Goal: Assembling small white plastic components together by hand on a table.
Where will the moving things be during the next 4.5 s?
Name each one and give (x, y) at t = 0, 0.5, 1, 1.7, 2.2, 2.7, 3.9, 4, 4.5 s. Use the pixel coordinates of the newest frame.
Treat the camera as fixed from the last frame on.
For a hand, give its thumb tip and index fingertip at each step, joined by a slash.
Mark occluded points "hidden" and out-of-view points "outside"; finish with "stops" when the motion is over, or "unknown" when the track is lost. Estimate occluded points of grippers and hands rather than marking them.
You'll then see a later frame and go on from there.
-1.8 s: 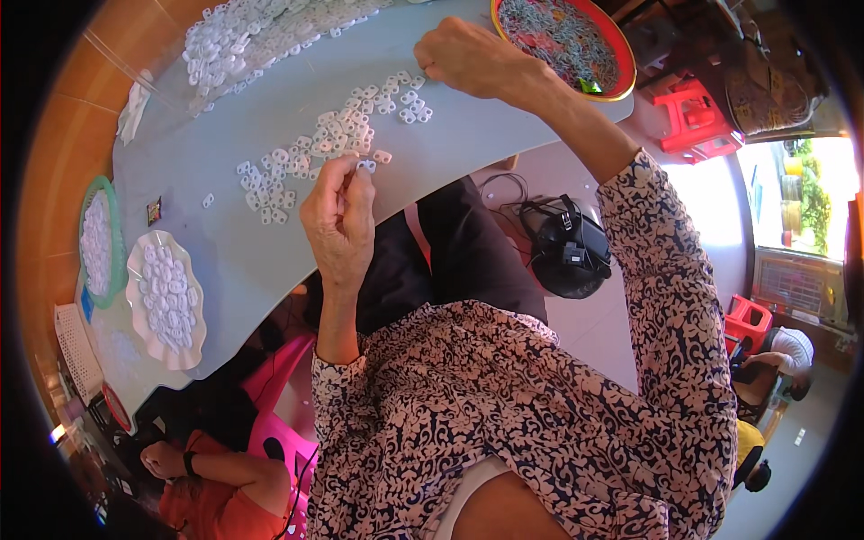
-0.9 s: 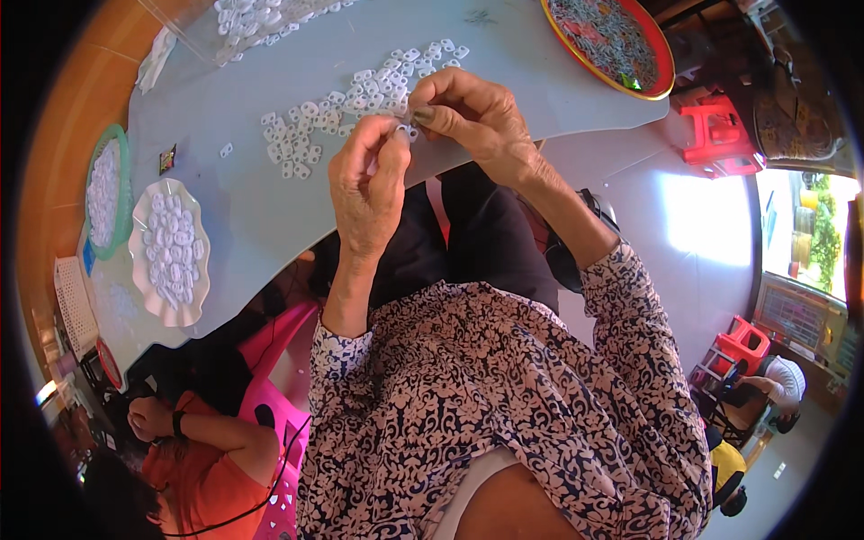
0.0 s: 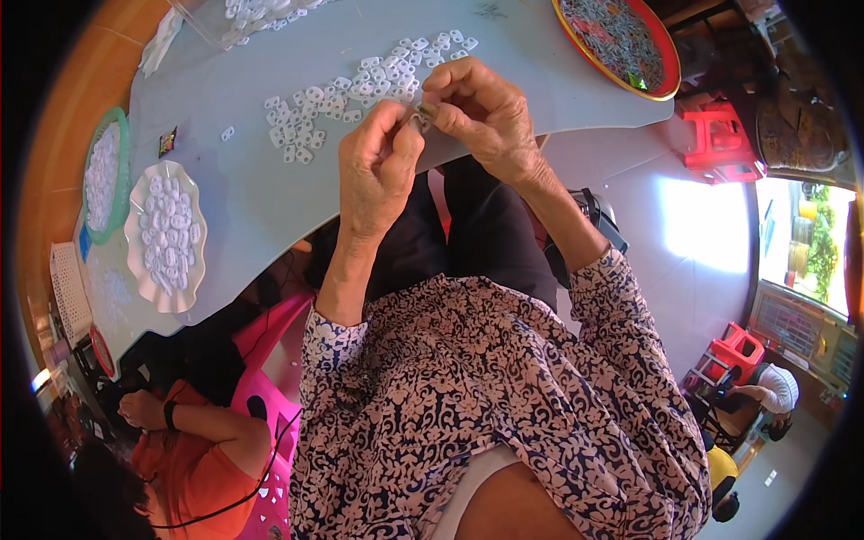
small white plastic piece with holes: (420, 121) (417, 119) (420, 121) (417, 112) (427, 105) (426, 97) (406, 73) stops
left hand: (415, 124)/(413, 131) (418, 123)/(414, 129) (422, 126)/(417, 130) (406, 120)/(404, 116) (352, 107)/(352, 97) (391, 103)/(390, 85) (389, 85)/(379, 75) (373, 85)/(367, 72) (384, 82)/(376, 70)
right hand: (428, 110)/(426, 89) (427, 109)/(418, 85) (427, 107)/(428, 110) (431, 109)/(428, 104) (435, 103)/(429, 101) (436, 99)/(430, 96) (433, 80)/(425, 82) (430, 85)/(423, 83) (430, 87)/(421, 81)

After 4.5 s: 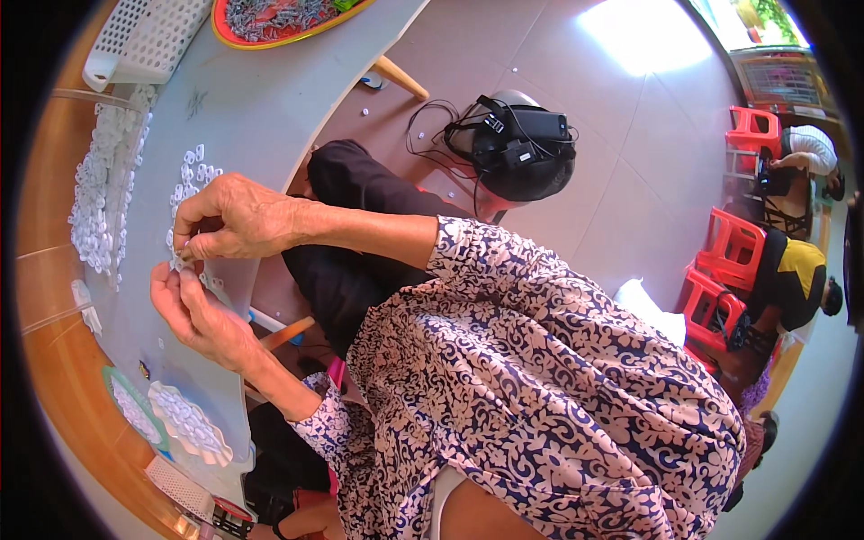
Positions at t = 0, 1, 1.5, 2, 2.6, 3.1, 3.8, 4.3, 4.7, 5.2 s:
small white plastic piece with holes: (181, 261) (202, 257) (204, 254) (200, 253) (201, 251) (202, 255) (203, 257) (211, 256) stops
small white plastic cap: hidden (180, 260) (182, 255) (183, 251) (188, 246) (193, 252) (195, 252) (201, 252) (206, 256) (208, 255)
left hand: (175, 277)/(172, 262) (174, 273)/(175, 263) (173, 270)/(174, 260) (179, 267)/(178, 258) (185, 257)/(198, 250) (178, 265)/(198, 261) (180, 265)/(201, 262) (186, 265)/(208, 264) (191, 265)/(213, 269) (194, 260)/(216, 267)
right hand: (194, 252)/(191, 249) (202, 249)/(188, 241) (203, 247)/(189, 237) (204, 246)/(186, 236) (201, 245)/(186, 233) (208, 266)/(189, 243) (206, 262)/(190, 244) (214, 263)/(195, 245) (218, 273)/(196, 252) (214, 272)/(200, 250)

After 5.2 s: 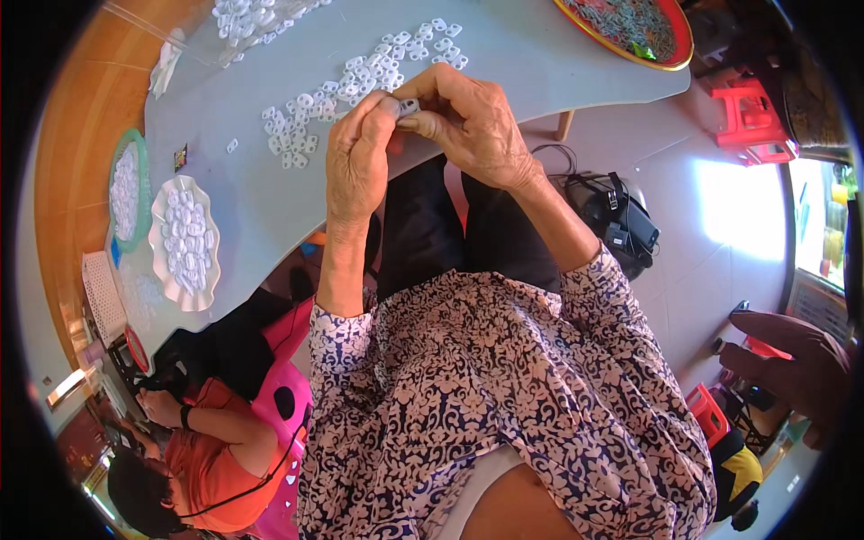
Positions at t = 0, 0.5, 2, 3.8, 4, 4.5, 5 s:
clear plastic bin of white parts: (250, 18) (250, 18) (250, 18) outside outside outside outside
small white plastic piece with holes: (408, 108) (406, 105) outside hidden hidden hidden hidden
small white plastic cap: (405, 107) (405, 104) outside hidden hidden hidden hidden
left hand: (390, 97)/(391, 123) (384, 98)/(395, 120) (413, 121)/(418, 120) unknown
right hand: (400, 124)/(405, 96) (412, 92)/(401, 93) outside outside outside outside outside

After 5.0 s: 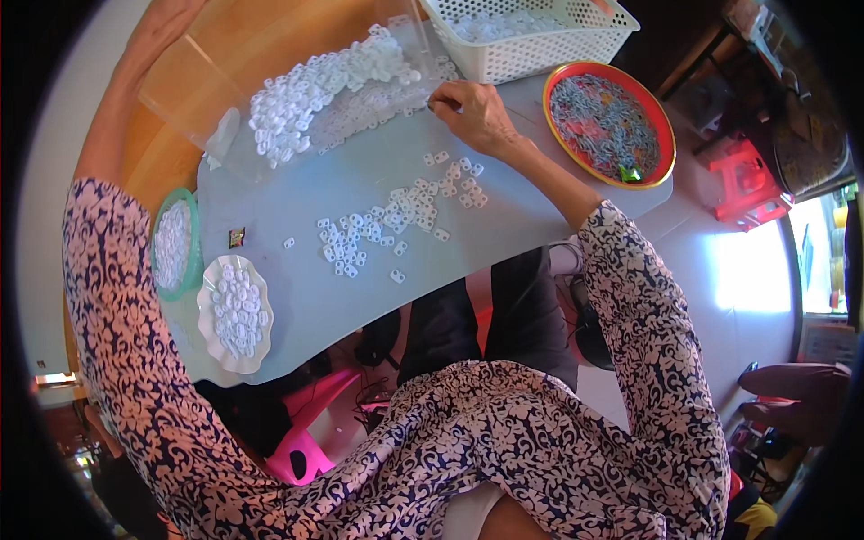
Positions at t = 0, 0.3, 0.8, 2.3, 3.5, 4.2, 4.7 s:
clear plastic bin of white parts: (300, 74) (266, 91) (251, 96) (261, 114) (248, 114) (264, 103) (282, 89)
heap of loose white plastic pieces: (371, 111) (371, 111) (367, 123) (403, 156) (402, 165) (400, 164) (399, 158)
left hand: outside/(196, 1) (162, 22)/(167, 10) (156, 33)/(155, 22) (174, 44)/(174, 35) (159, 50)/(161, 39) (190, 22)/(189, 21) (195, 14)/(195, 7)
right hand: (440, 105)/(437, 104) (406, 99)/(407, 81) (368, 102)/(365, 87) (398, 118)/(399, 112) (320, 155)/(308, 146) (316, 188)/(303, 160) (352, 218)/(332, 178)

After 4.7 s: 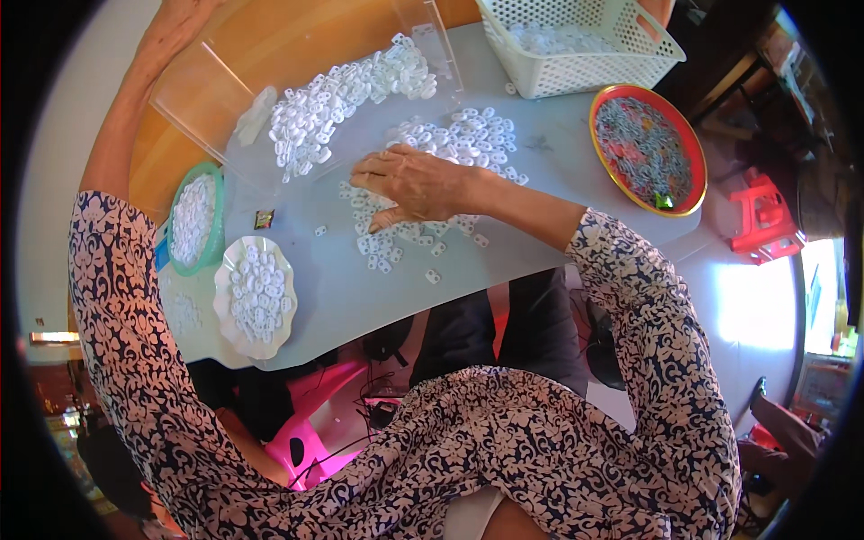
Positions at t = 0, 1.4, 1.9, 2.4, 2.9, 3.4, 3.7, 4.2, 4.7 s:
clear plastic bin of white parts: (311, 78) (322, 59) (338, 67) (341, 68) (342, 76) (337, 97) stops
heap of loose white plastic pieces: (432, 169) (419, 189) (412, 200) (420, 193) (414, 199) (423, 192) stops
left hand: outside outside outside outside outside outside (352, 177)/(345, 144) (370, 262)/(369, 254) (419, 278)/(415, 267)
right hand: (376, 227)/(357, 181) (371, 163)/(375, 132) (404, 181)/(404, 150) (416, 140)/(417, 118) (424, 171)/(426, 149) (398, 138)/(401, 142) (401, 144)/(402, 146) (401, 135)/(397, 129) (462, 219)/(457, 207)

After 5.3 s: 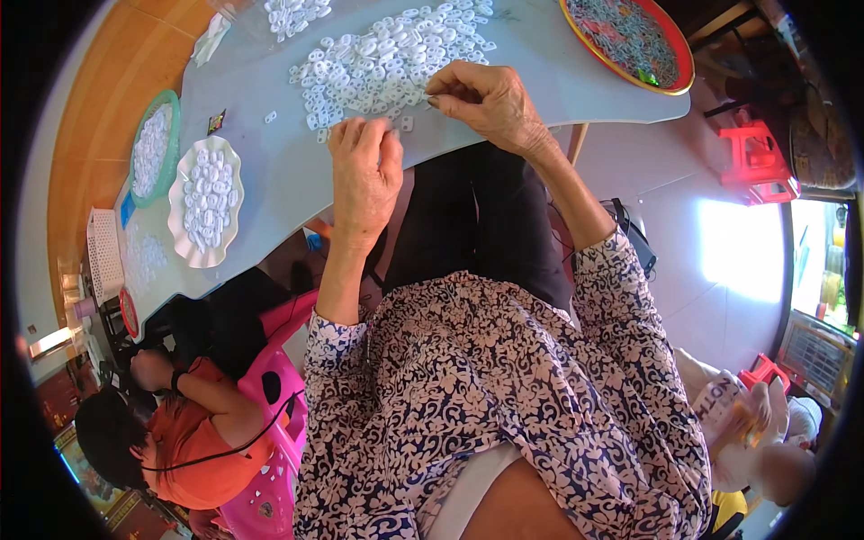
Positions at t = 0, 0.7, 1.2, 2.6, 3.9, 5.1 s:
small white plastic piece with holes: hidden (413, 118) (425, 104) (443, 92) stops
left hand: (395, 139)/(392, 130) (409, 127)/(402, 112) (421, 109)/(413, 80) (436, 95)/(443, 94) (443, 92)/(451, 99) (443, 92)/(444, 106)
right hand: (437, 99)/(434, 89) (437, 106)/(428, 93) (442, 109)/(428, 93) (449, 85)/(446, 82) (456, 80)/(446, 69) (443, 80)/(450, 86)

